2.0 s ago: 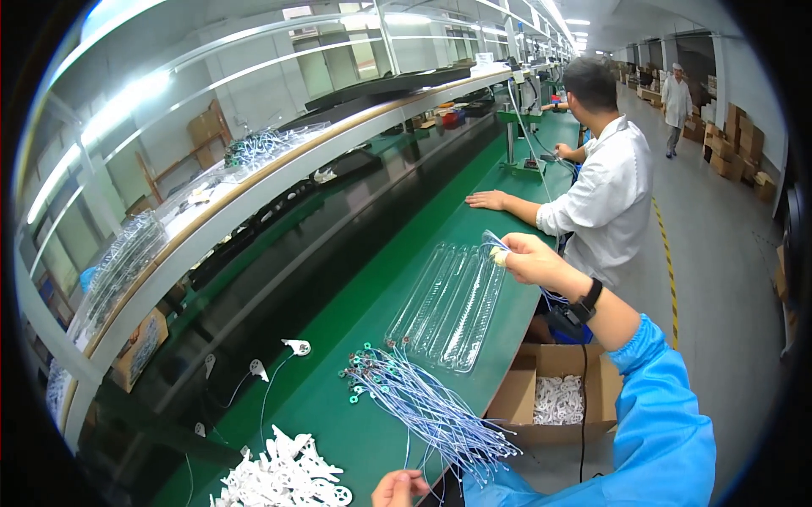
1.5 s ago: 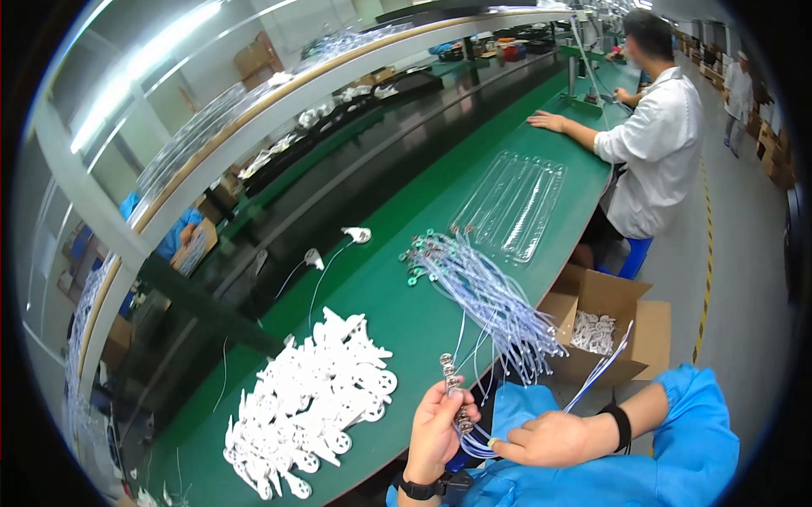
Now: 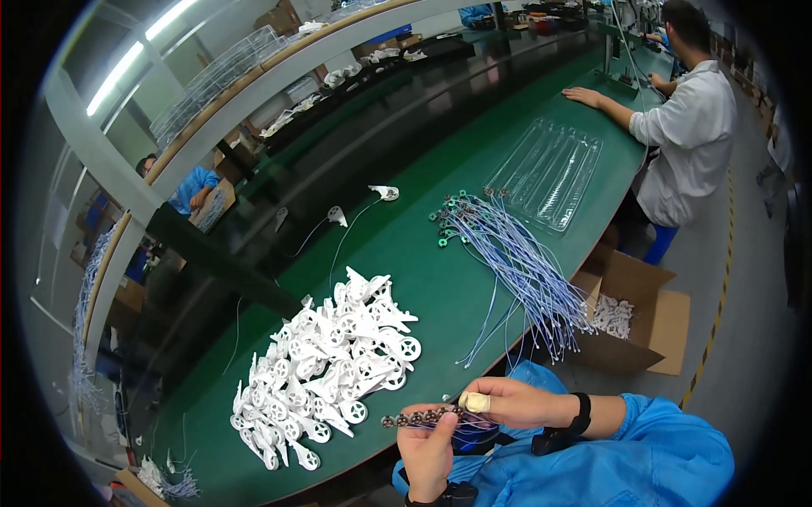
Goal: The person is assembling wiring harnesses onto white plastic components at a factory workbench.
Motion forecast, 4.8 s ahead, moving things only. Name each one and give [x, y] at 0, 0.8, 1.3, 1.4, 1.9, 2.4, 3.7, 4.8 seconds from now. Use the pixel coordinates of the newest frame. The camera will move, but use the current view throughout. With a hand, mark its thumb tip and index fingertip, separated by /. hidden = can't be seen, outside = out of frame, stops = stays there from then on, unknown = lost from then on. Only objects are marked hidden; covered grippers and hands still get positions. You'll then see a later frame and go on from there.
small bundle of blue-white wires: [438, 418] [443, 412] [452, 403] [456, 402] [464, 407] [485, 397] [468, 194] hidden
left hand: [449, 418]/[432, 405] [464, 413]/[457, 399] [447, 406]/[434, 386] [451, 405]/[436, 386] [452, 404]/[447, 387] [461, 408]/[459, 395] [419, 408]/[421, 398] [488, 216]/[481, 209]
right hand: [470, 406]/[459, 408] [468, 401]/[457, 406] [466, 406]/[462, 404] [469, 407]/[465, 402] [473, 406]/[466, 404] [474, 406]/[465, 403] [457, 197]/[467, 194] [570, 208]/[580, 189]

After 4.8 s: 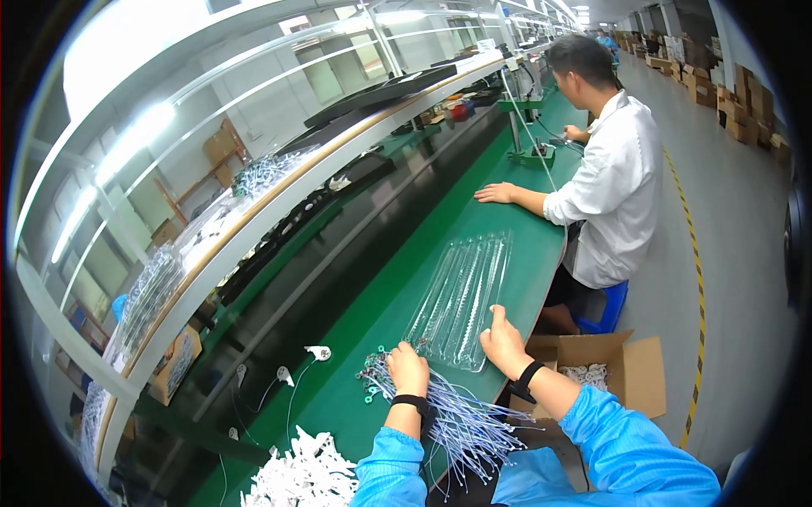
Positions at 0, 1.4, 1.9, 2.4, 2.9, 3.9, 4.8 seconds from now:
empty clear plastic tray: [462, 302] [537, 321] [399, 432] [283, 389] [102, 235] [160, 279] [148, 284]
left hand: [414, 356]/[406, 351] [407, 353]/[414, 364] [358, 494]/[386, 486] outside/[288, 480] [170, 488]/[172, 476] [118, 469]/[123, 466] [102, 459]/[103, 461]
right hand: [490, 331]/[498, 308] [601, 319]/[592, 292] [537, 392]/[516, 358] [487, 341]/[461, 268] [149, 189]/[155, 169] [187, 229]/[191, 221] [128, 414]/[130, 394]

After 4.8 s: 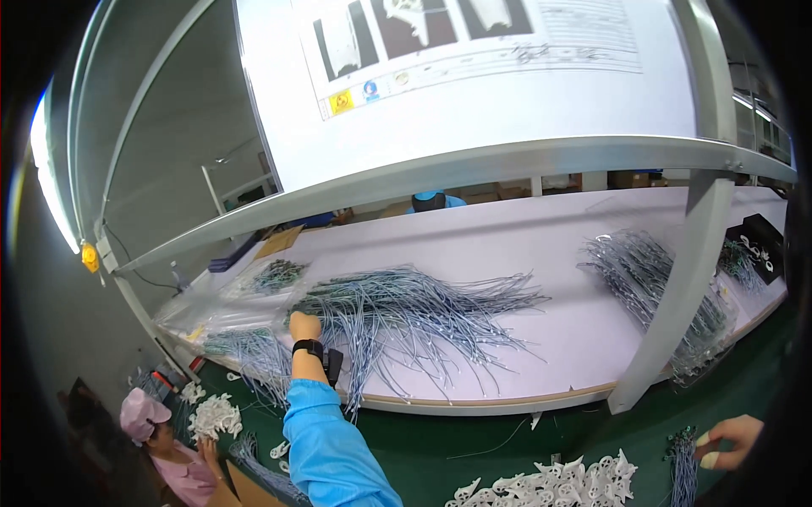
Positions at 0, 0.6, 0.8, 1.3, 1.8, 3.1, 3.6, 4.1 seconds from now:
clear tray full of wire harnesses: [381, 302] [381, 302] [381, 302] [391, 292] [386, 298] [387, 291] [385, 289] [378, 271]
left hand: [313, 325]/[309, 325] [305, 319]/[300, 321] [305, 310]/[300, 312] [312, 286]/[316, 287] [325, 300]/[329, 298] [361, 306]/[357, 302] [369, 305]/[367, 297] [359, 271]/[362, 269]
right hand: [706, 457]/[712, 441] [668, 458]/[671, 441] [669, 465]/[670, 448] [619, 495]/[602, 481] [433, 302]/[437, 292] [421, 262]/[422, 250] [413, 284]/[421, 251] [405, 251]/[412, 214]

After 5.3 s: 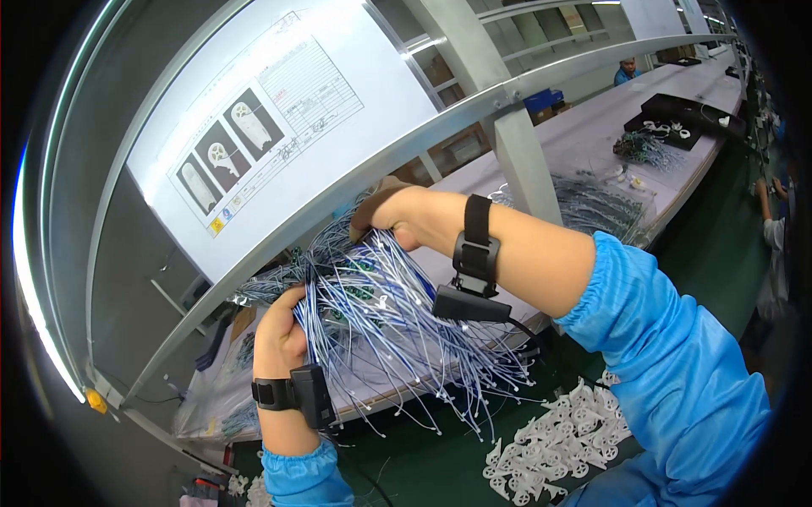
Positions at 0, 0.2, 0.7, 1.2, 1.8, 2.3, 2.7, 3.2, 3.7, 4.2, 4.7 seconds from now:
clear tray full of wire harnesses: [349, 281] [319, 326] [341, 409] [357, 382] [447, 289] [459, 288] [463, 276] stops
left hand: [308, 284]/[319, 280] [275, 323]/[289, 318] [319, 434]/[310, 410] [334, 405]/[332, 385] [428, 292]/[425, 284] [412, 301]/[409, 306] [343, 393]/[344, 382] [347, 402]/[344, 398] [344, 397]/[343, 395] [332, 406]/[334, 406] [390, 394]/[395, 385]
right hand: [356, 233]/[357, 229] [319, 269]/[326, 271] [377, 382]/[384, 329] [411, 358]/[422, 303] [480, 285]/[510, 256] [498, 291]/[534, 263] [404, 367]/[397, 359] [389, 369]/[383, 369] [382, 372]/[373, 373] [388, 374]/[378, 372] [456, 387]/[449, 386]

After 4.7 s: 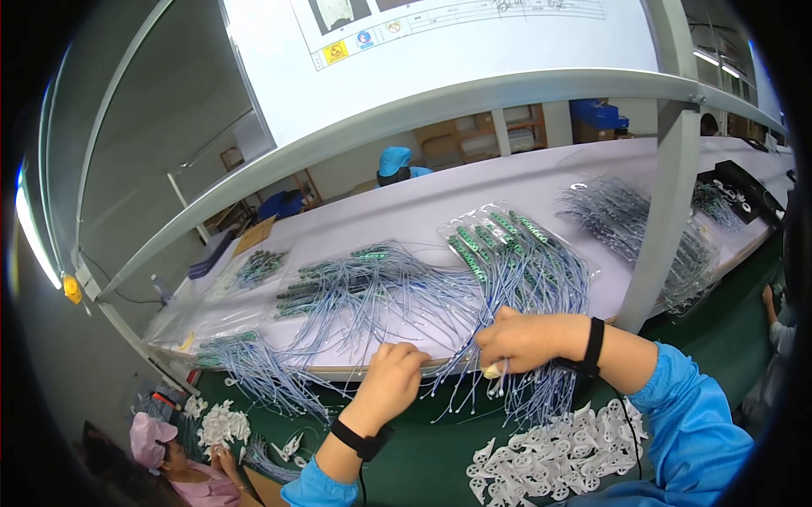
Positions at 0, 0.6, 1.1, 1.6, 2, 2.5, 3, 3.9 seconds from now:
left hand: [417, 368]/[426, 358] [499, 370]/[501, 351] [457, 317]/[464, 309] [480, 331]/[481, 326] [472, 331]/[463, 327] [470, 293]/[465, 271] [494, 286]/[490, 273] [467, 342]/[461, 338]
right hand: [498, 377]/[489, 375] [493, 327]/[470, 327] [526, 338]/[512, 329] [534, 345]/[537, 338] [531, 336]/[535, 319] [520, 302]/[518, 290] [529, 289]/[530, 283] [529, 277]/[532, 268]

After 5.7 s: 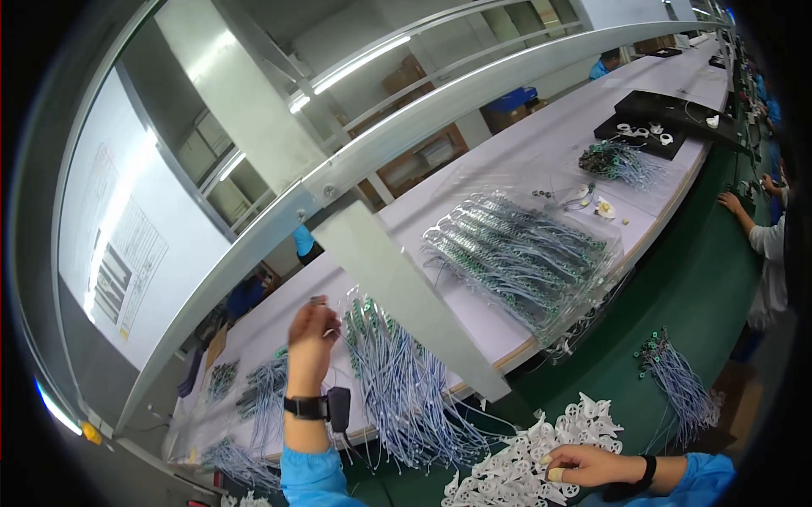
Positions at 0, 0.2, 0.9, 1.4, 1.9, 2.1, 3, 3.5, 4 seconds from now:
single blue-white wire with round board: [318, 302] [232, 379] [510, 470] [619, 460] [652, 474] [653, 492] [661, 458] [676, 430] [702, 370]
left hand: [321, 311]/[326, 303] [229, 391]/[231, 372] outside [624, 466]/[617, 459] [652, 479]/[651, 473] [657, 494]/[654, 492] [664, 459]/[657, 453] [674, 433]/[673, 425] [641, 486]/[644, 476]
right hand: [554, 477]/[544, 465] [543, 486]/[528, 478] outside [623, 463]/[617, 458] [660, 471]/[652, 466] [660, 488]/[658, 482] [668, 449]/[661, 447] [685, 411]/[682, 407] [708, 336]/[707, 333]

